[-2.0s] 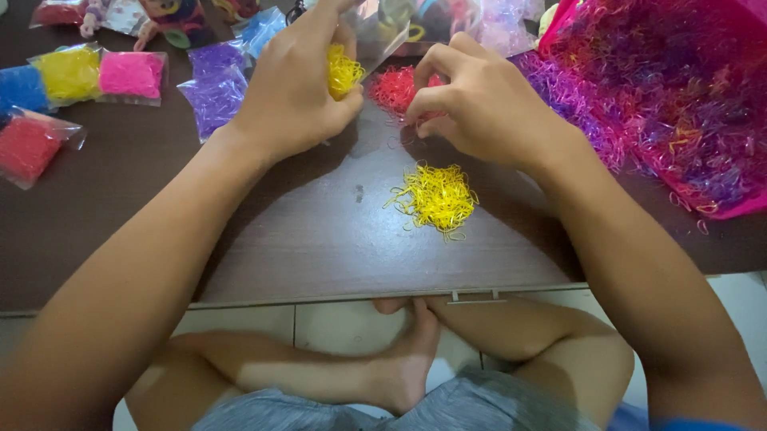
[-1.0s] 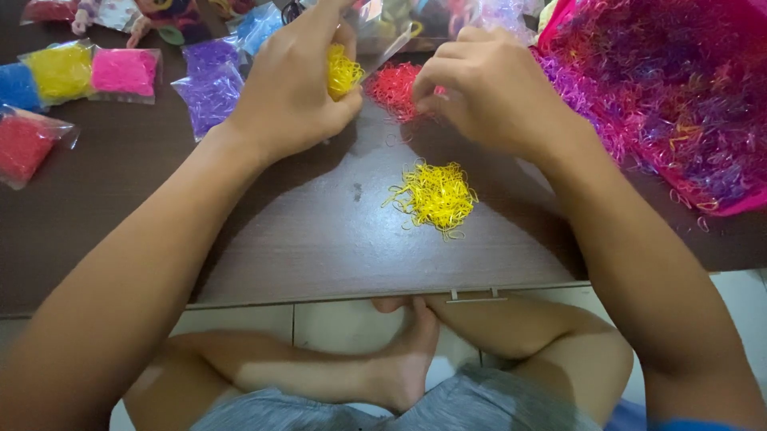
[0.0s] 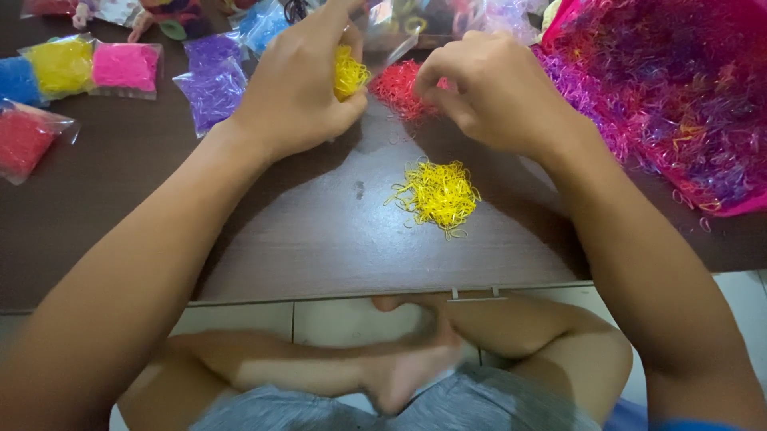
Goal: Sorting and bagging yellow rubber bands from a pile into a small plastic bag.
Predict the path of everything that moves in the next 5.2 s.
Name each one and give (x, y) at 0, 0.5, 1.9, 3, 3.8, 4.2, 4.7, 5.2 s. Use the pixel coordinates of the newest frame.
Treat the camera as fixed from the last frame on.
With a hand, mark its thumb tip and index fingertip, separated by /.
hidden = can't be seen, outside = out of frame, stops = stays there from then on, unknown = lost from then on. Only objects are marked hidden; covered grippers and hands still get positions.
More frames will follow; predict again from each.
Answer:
small clear plastic bag of yellow rubber bands: (360, 62) (377, 83) (395, 107) (374, 70) (335, 28) (349, 41) (384, 78) (393, 87)
left hand: (357, 86)/outside (366, 109)/(393, 13) (388, 142)/(425, 48) (366, 98)/(402, 5) (338, 59)/outside (346, 72)/outside (369, 112)/(412, 13) (387, 122)/(420, 26)
right hand: (439, 90)/(430, 93) (422, 52)/(429, 39) (416, 125)/(410, 113) (445, 50)/(434, 33) (407, 203)/(391, 179) (410, 202)/(398, 198) (460, 41)/(456, 25) (441, 57)/(435, 31)

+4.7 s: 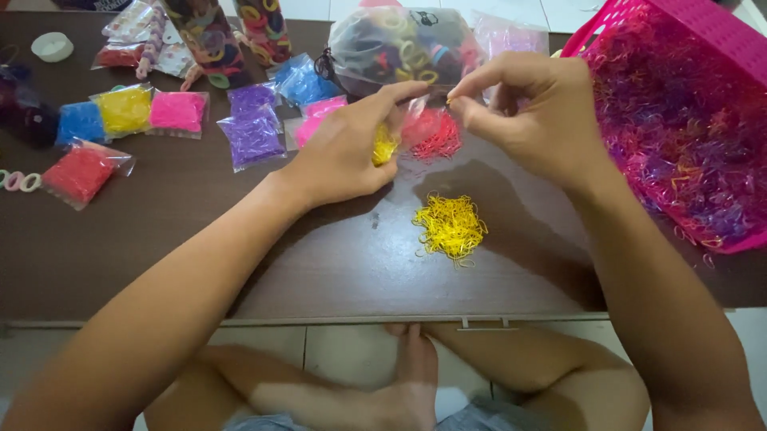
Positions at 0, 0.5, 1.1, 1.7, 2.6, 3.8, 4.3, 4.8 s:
small clear plastic bag of yellow rubber bands: (395, 135) (404, 143) (398, 160) (396, 174) (357, 90) (393, 143) (397, 146) (398, 149)
left hand: (382, 163)/(420, 85) (398, 171)/(427, 94) (403, 182)/(441, 106) (410, 186)/(446, 115) (370, 120)/(369, 32) (380, 164)/(416, 90) (384, 167)/(418, 94) (394, 172)/(424, 98)
right hand: (461, 107)/(457, 96) (445, 120)/(439, 101) (427, 173)/(414, 156) (414, 180)/(403, 170) (425, 221)/(425, 220) (439, 143)/(440, 130) (433, 135)/(431, 121) (435, 159)/(421, 139)

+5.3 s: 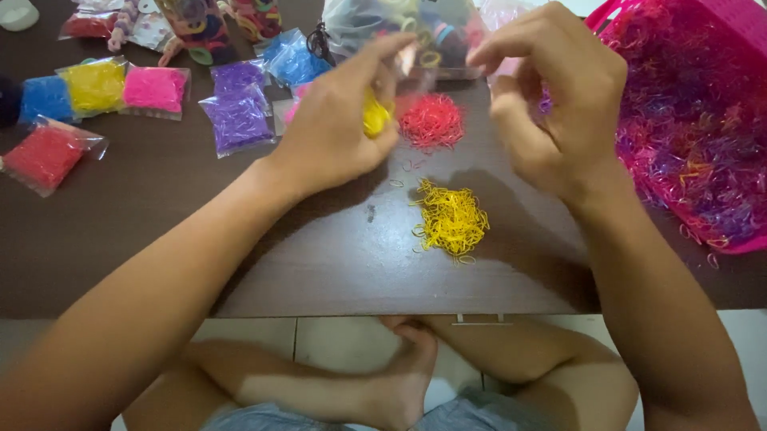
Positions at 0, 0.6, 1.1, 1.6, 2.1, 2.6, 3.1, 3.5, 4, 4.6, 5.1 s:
small clear plastic bag of yellow rubber bands: (387, 99) (377, 85) (376, 91) (376, 91) (377, 92) (381, 103) (393, 125) (399, 131) (394, 139) stops
pinch of yellow rubber bands: hidden hidden hidden hidden (427, 185) (425, 154) (436, 97) hidden hidden hidden hidden
left hand: (385, 117)/(411, 36) (377, 110)/(396, 24) (376, 112)/(393, 30) (376, 113)/(394, 29) (376, 114)/(394, 32) (376, 126)/(396, 46) (381, 144)/(418, 67) (388, 154)/(421, 76) (392, 159)/(426, 80) (398, 162)/(432, 83) (400, 166)/(435, 80)
right hand: (506, 79)/(479, 69) (436, 144)/(415, 131) (436, 151)/(413, 145) (423, 185)/(385, 183) (447, 190)/(423, 172) (438, 161)/(435, 147) (449, 102)/(451, 93) (444, 101)/(437, 91) (450, 170)/(406, 148) (428, 148)/(417, 144) (418, 171)/(404, 163)

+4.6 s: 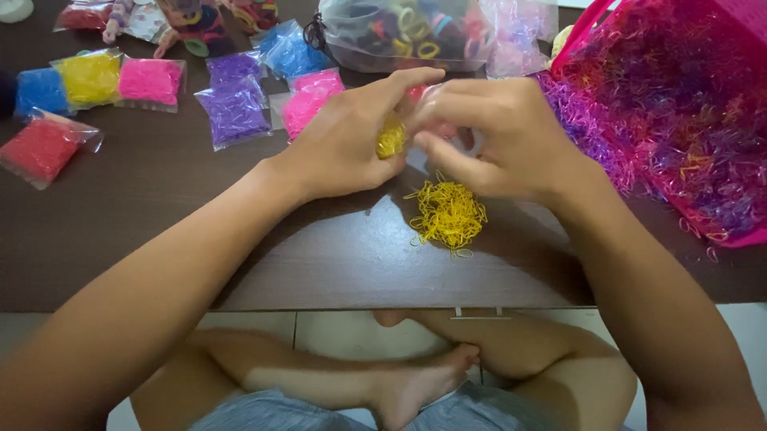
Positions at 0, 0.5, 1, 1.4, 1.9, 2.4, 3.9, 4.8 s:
small clear plastic bag of yellow rubber bands: (399, 132) (396, 132) (397, 116) (397, 116) (326, 41) (346, 55) (397, 119) (402, 127)
pinch of yellow rubber bands: hidden hidden hidden hidden hidden (415, 207) (436, 87) hidden
left hand: (399, 154)/(434, 72) (402, 157)/(437, 69) (391, 141)/(426, 54) (392, 147)/(425, 54) (347, 68)/(324, 26) (359, 85)/(339, 37) (386, 151)/(419, 68) (388, 159)/(428, 78)
right hand: (430, 138)/(419, 135) (420, 162)/(406, 155) (451, 123)/(431, 107) (440, 131)/(416, 116) (437, 181)/(441, 172) (423, 202)/(417, 203) (446, 86)/(446, 75) (441, 104)/(446, 95)

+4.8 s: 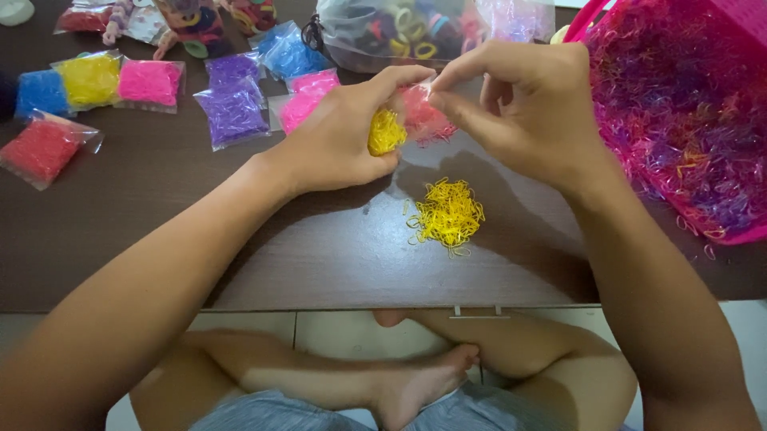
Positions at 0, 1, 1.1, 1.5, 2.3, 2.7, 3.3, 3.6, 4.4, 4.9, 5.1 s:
small clear plastic bag of yellow rubber bands: (399, 122) (375, 77) (370, 73) (373, 78) (374, 80) (377, 78) (395, 55) (400, 44) (409, 69) (414, 94) (417, 91)
left hand: (386, 154)/(425, 72) (374, 105)/(389, 20) (371, 102)/(381, 11) (372, 107)/(387, 15) (372, 106)/(387, 17) (373, 108)/(389, 15) (390, 88)/(407, 4) (398, 72)/outside (407, 95)/(419, 21) (411, 127)/(428, 46) (414, 125)/(431, 45)
right hand: (438, 98)/(442, 88) (478, 75)/(466, 53) (458, 108)/(446, 89) (430, 131)/(425, 121) (447, 151)/(427, 141) (470, 163)/(430, 168) (461, 138)/(450, 134) (464, 101)/(459, 99) (469, 121)/(462, 120) (490, 118)/(487, 116) (496, 71)/(485, 56)

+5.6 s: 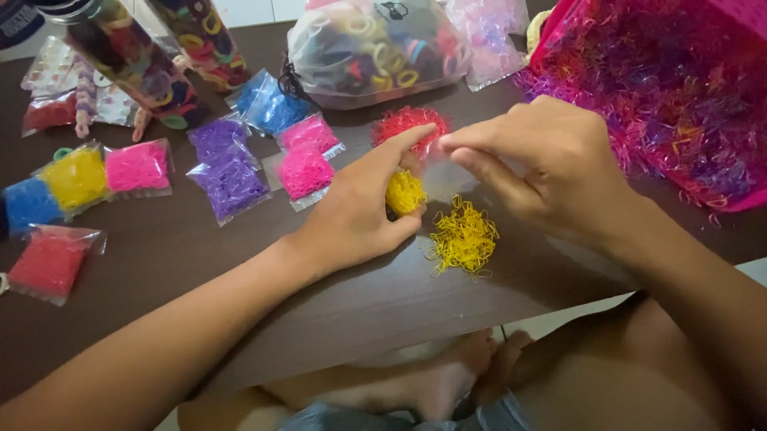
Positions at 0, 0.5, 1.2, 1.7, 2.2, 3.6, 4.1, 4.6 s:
small clear plastic bag of yellow rubber bands: (416, 183) (432, 188) (431, 186) (429, 189) (423, 189) (425, 165) (419, 147) (421, 149)
left hand: (414, 213)/(426, 130) (420, 211)/(441, 173) (425, 211)/(437, 171) (422, 213)/(439, 175) (421, 211)/(435, 177) (414, 190)/(423, 143) (406, 168)/(410, 124) (408, 171)/(412, 126)
right hand: (460, 153)/(451, 143) (465, 181)/(461, 173) (475, 188)/(444, 177) (467, 186)/(442, 173) (454, 220)/(434, 192) (524, 152)/(482, 144) (480, 206)/(443, 192) (478, 198)/(473, 187)

